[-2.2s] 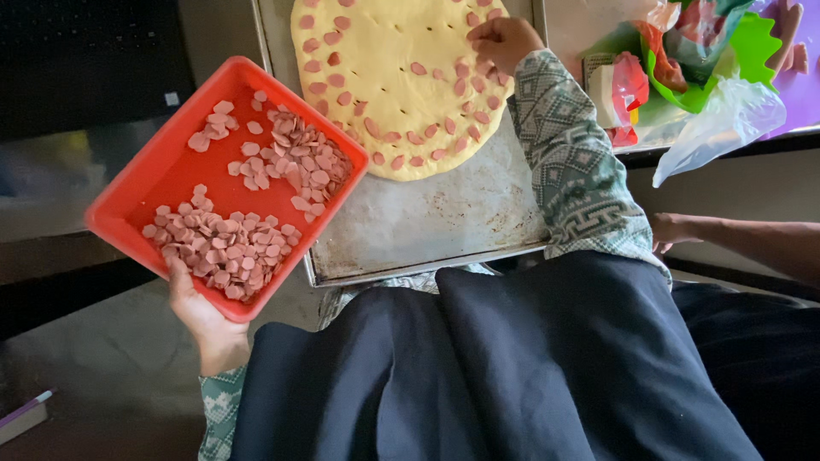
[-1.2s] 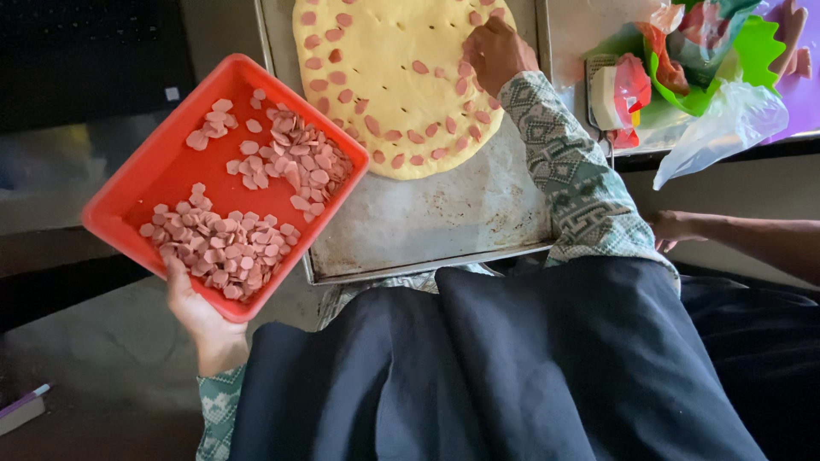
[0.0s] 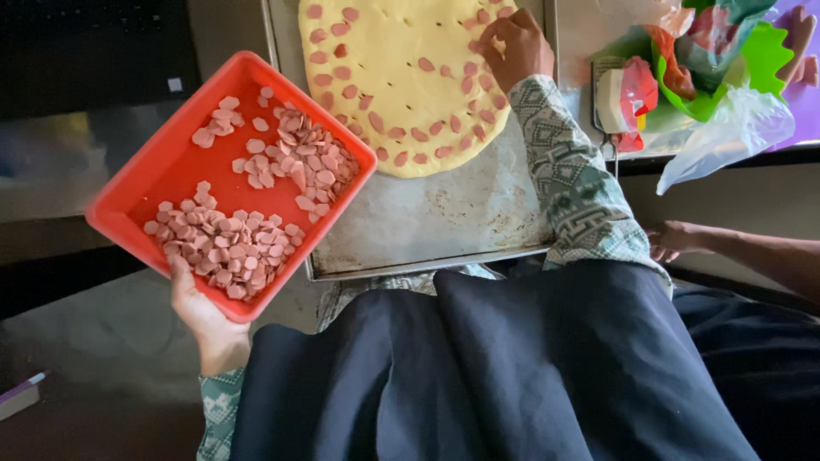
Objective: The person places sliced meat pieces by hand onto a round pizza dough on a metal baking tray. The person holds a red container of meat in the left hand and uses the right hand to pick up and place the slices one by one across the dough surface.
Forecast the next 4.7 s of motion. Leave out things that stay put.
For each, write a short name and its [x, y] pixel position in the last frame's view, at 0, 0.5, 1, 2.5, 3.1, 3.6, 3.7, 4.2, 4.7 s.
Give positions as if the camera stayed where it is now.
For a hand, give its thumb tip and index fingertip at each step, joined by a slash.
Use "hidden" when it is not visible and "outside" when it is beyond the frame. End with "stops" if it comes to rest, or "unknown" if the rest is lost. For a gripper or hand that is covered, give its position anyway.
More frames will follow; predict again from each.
red plastic container of meat slices: [234, 184] [239, 180] [237, 180] [257, 168] [255, 180] [257, 181] [254, 180] [247, 180] [243, 183]
left hand: [177, 253]/[186, 212] [179, 247]/[192, 209] [178, 250]/[182, 211] [192, 212]/[217, 189] [188, 223]/[218, 202] [185, 221]/[220, 207] [185, 224]/[214, 208] [180, 224]/[204, 203] [181, 239]/[191, 201]
right hand: [480, 42]/[485, 44] [480, 46]/[486, 47] [455, 53]/[445, 51] [351, 174]/[362, 142] [344, 205]/[353, 178] [350, 192]/[354, 180] [346, 189]/[354, 176] [346, 161]/[346, 150] [387, 124]/[387, 120]

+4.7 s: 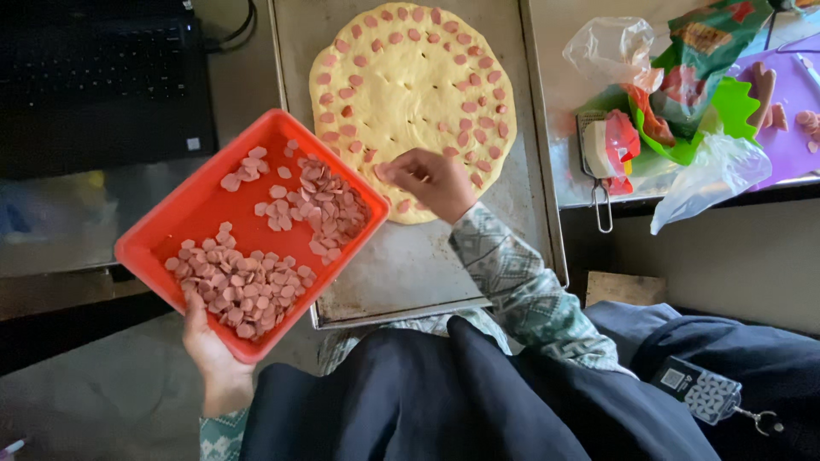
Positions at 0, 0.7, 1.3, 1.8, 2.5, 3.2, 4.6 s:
red plastic container of meat slices: [254, 234] [241, 241] [240, 239] [240, 241] [237, 245] [246, 240] [228, 248]
left hand: [193, 290]/[203, 254] [181, 295]/[184, 257] [166, 281]/[194, 267] [167, 285]/[192, 267] [178, 306]/[194, 268] [178, 292]/[203, 265] [152, 289]/[182, 272]
right hand: [389, 176]/[389, 173] [432, 159]/[442, 161] [439, 149]/[445, 147] [418, 168]/[425, 159] [384, 141]/[379, 143] [321, 228]/[334, 211] [400, 131]/[398, 129]

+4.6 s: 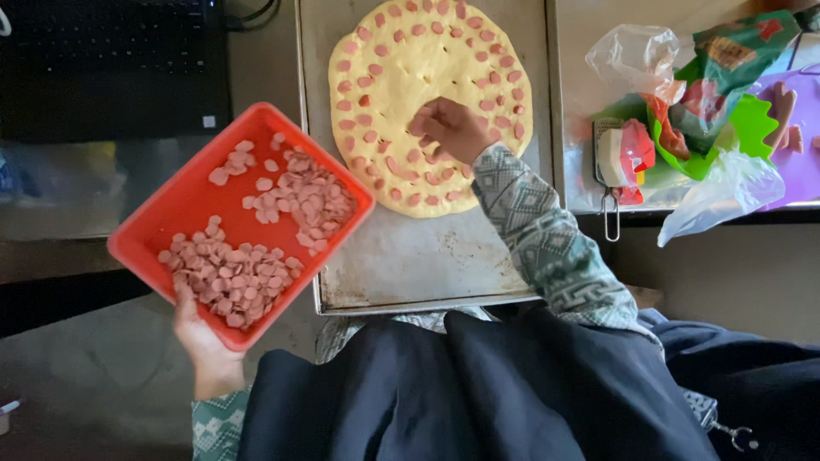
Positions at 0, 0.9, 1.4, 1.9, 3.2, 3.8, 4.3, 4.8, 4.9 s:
red plastic container of meat slices: [243, 225] [205, 229] [202, 228] [204, 229] [210, 236] [231, 200] [230, 222] [212, 236] [214, 231]
left hand: [168, 260]/[197, 246] [138, 273]/[171, 269] [136, 274]/[167, 278] [137, 274]/[168, 276] [162, 297]/[171, 270] [165, 253]/[187, 225] [170, 280]/[184, 248] [156, 297]/[171, 266] [156, 293]/[167, 257]
right hand: [419, 122]/[418, 119] [405, 137]/[405, 130] [400, 119]/[402, 107] [385, 123]/[400, 118] [393, 83]/[393, 61] [324, 179]/[324, 152] [412, 55]/[413, 60] [415, 54]/[426, 53] [421, 51]/[426, 47]

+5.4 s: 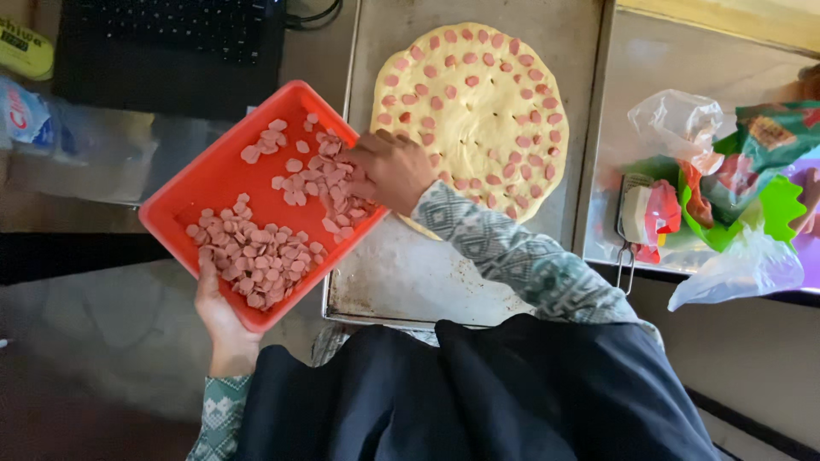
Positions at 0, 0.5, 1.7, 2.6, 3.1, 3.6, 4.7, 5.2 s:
red plastic container of meat slices: [270, 205] [289, 207] [250, 208] [259, 204] [281, 200] [297, 199] [292, 211] [276, 211]
left hand: [199, 248]/[226, 226] [216, 241]/[246, 222] [194, 259]/[203, 232] [201, 253]/[208, 222] [211, 233]/[237, 220] [230, 232]/[254, 210] [214, 244]/[240, 229] [198, 241]/[231, 232]
right hand: [338, 188]/[346, 160] [349, 176]/[352, 167] [512, 88]/[512, 85] [520, 108]/[516, 109] [431, 142]/[425, 130] [372, 219]/[361, 178] [460, 145]/[456, 138] [452, 149]/[456, 141]

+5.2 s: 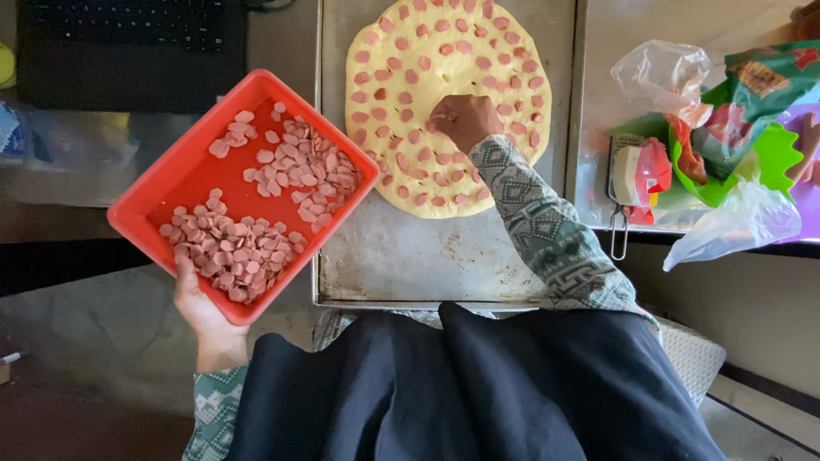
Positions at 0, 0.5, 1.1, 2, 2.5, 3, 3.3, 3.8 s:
red plastic container of meat slices: [245, 195] [238, 196] [249, 195] [269, 185] [248, 194] [247, 196] [247, 196] [242, 202]
left hand: [164, 229]/[200, 219] [176, 252]/[189, 215] [185, 254]/[197, 217] [200, 229]/[220, 206] [186, 251]/[199, 217] [188, 253]/[199, 217] [184, 253]/[198, 220] [180, 259]/[193, 222]
right hand: [432, 122]/[435, 113] [429, 97]/[425, 97] [419, 72]/[423, 73] [383, 150]/[366, 129] [443, 74]/[442, 74] [450, 67]/[447, 78] [443, 61]/[449, 69] [464, 65]/[468, 82]

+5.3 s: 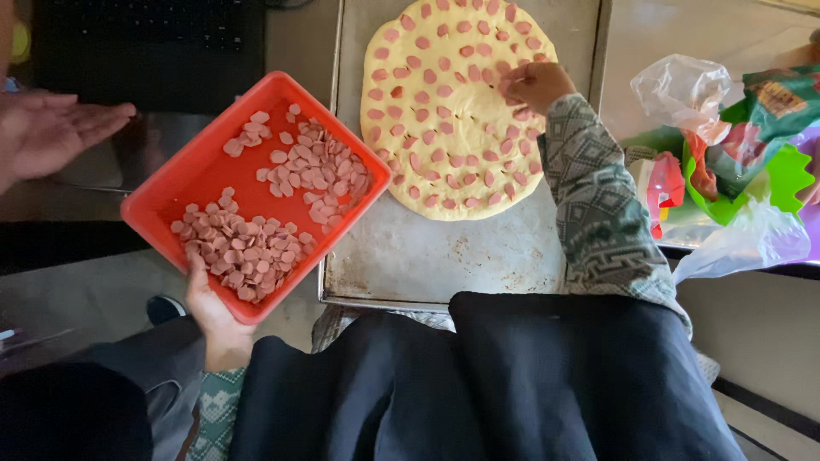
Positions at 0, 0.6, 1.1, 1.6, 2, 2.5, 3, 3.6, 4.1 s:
red plastic container of meat slices: [258, 196] [268, 191] [265, 194] [264, 195] [265, 192] [273, 191] [306, 192] [312, 191] [316, 197]
left hand: [194, 252]/[209, 223] [203, 246]/[211, 211] [198, 237]/[219, 223] [197, 239]/[216, 225] [198, 237]/[219, 221] [207, 243]/[220, 212] [233, 223]/[261, 207] [237, 222]/[263, 203] [245, 225]/[270, 206]
right hand: [509, 90]/[508, 87] [510, 100]/[497, 105] [464, 141]/[462, 139] [463, 146]/[461, 145] [459, 140]/[457, 138] [467, 95]/[468, 96] [392, 202]/[388, 172] [389, 190]/[395, 183] [390, 198]/[396, 186]

